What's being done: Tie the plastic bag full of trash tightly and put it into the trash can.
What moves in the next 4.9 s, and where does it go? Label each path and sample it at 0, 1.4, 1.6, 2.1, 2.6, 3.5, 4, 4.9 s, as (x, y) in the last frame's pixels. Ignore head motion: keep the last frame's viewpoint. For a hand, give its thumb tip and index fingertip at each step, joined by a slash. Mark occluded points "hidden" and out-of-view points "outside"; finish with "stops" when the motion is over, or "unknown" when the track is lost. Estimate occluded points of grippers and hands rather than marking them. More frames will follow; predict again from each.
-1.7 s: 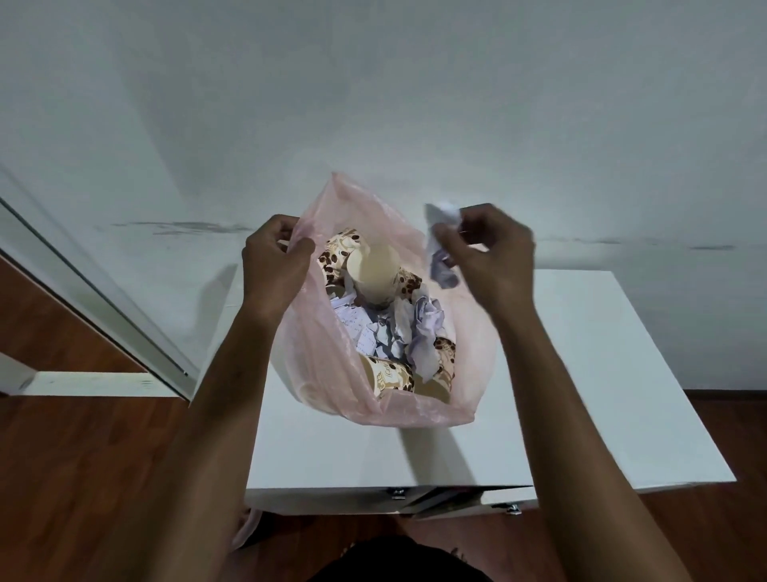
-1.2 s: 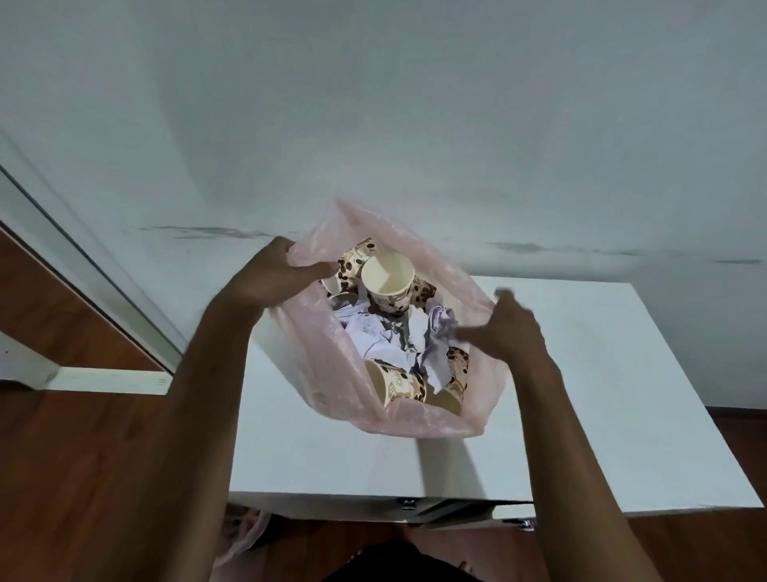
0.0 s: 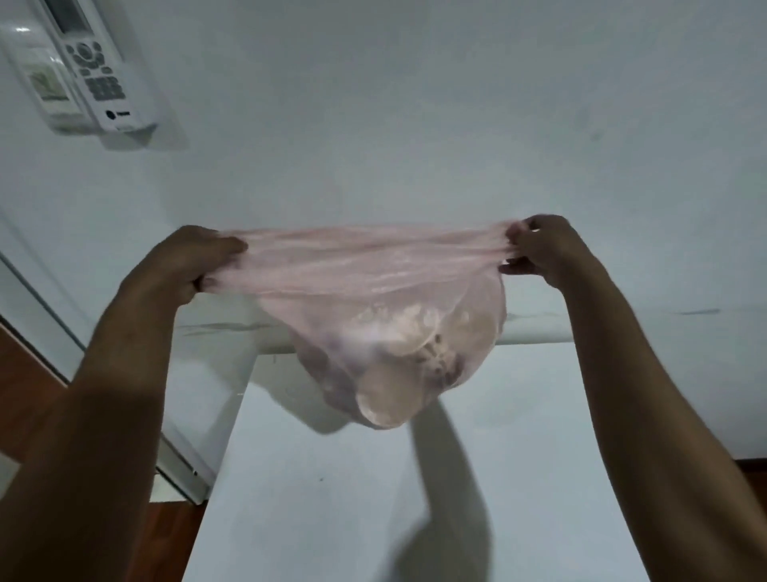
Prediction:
pink plastic trash bag: (383, 314) (399, 370) (398, 354) (398, 356) (399, 359) (399, 384) (395, 402) (392, 427)
left hand: (240, 242)/(241, 248) (302, 287)/(307, 293) (274, 287)/(279, 291) (240, 265)/(266, 246) (280, 281)/(297, 279) (329, 296)/(358, 298) (351, 289)/(356, 321) (384, 355)/(397, 339)
right hand: (517, 226)/(514, 232) (521, 271)/(508, 277) (540, 289)/(539, 297) (548, 285)/(545, 276) (541, 274)/(509, 261) (490, 275)/(471, 279) (453, 277)/(436, 299) (404, 323)/(404, 323)

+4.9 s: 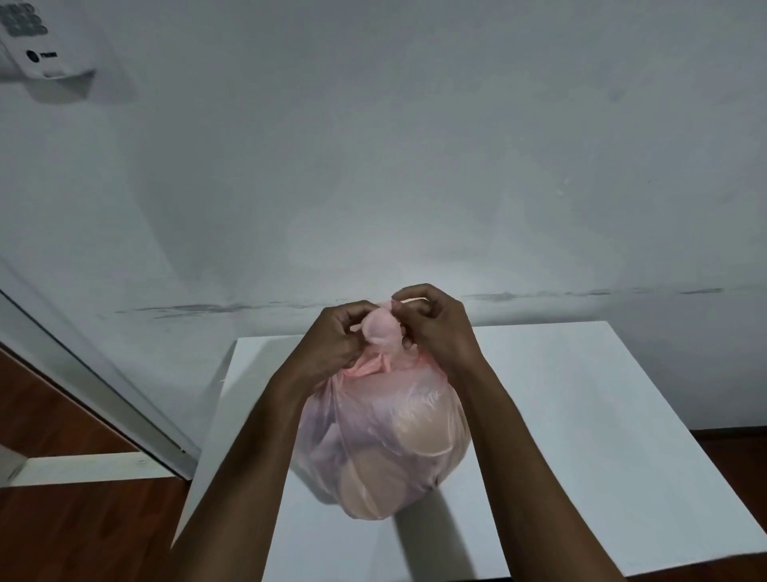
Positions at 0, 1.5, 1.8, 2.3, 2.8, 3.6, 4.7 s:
pink plastic trash bag: (381, 420) (374, 419) (375, 415) (363, 374) (369, 373) (380, 379) outside
left hand: (373, 341)/(387, 325) (356, 301)/(370, 311) (368, 316)/(373, 318) (302, 300)/(310, 306) (303, 315)/(304, 310) (341, 327)/(310, 316) outside
right hand: (395, 306)/(395, 306) (391, 325)/(380, 315) (389, 325)/(380, 314) (415, 332)/(410, 337) (434, 320)/(432, 341) (421, 331)/(432, 320) outside/(43, 419)

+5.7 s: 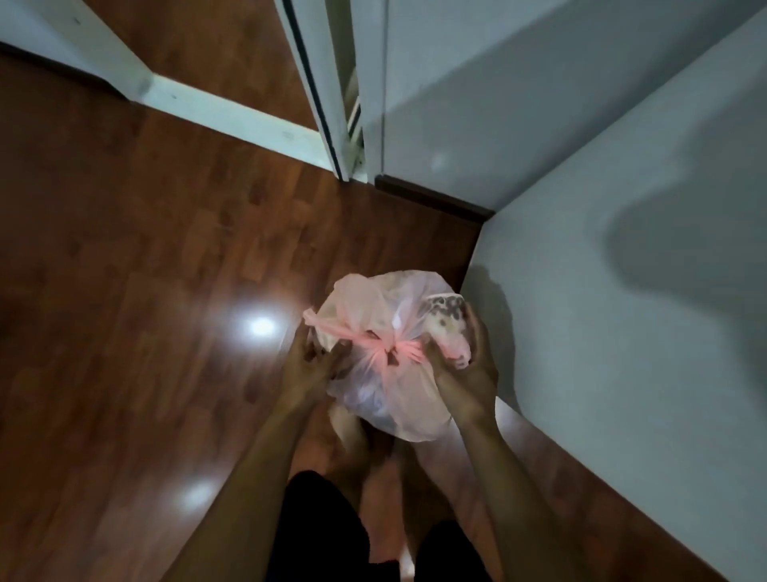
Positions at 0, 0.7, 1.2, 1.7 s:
pink plastic trash bag: (387, 350) (396, 343) (393, 293) (392, 264)
left hand: (350, 343)/(325, 315) (379, 326)/(351, 305) (375, 267)/(356, 248) (365, 263)/(347, 247)
right hand: (424, 335)/(464, 302) (412, 327)/(436, 324) (422, 268)/(445, 269) (417, 278)/(439, 262)

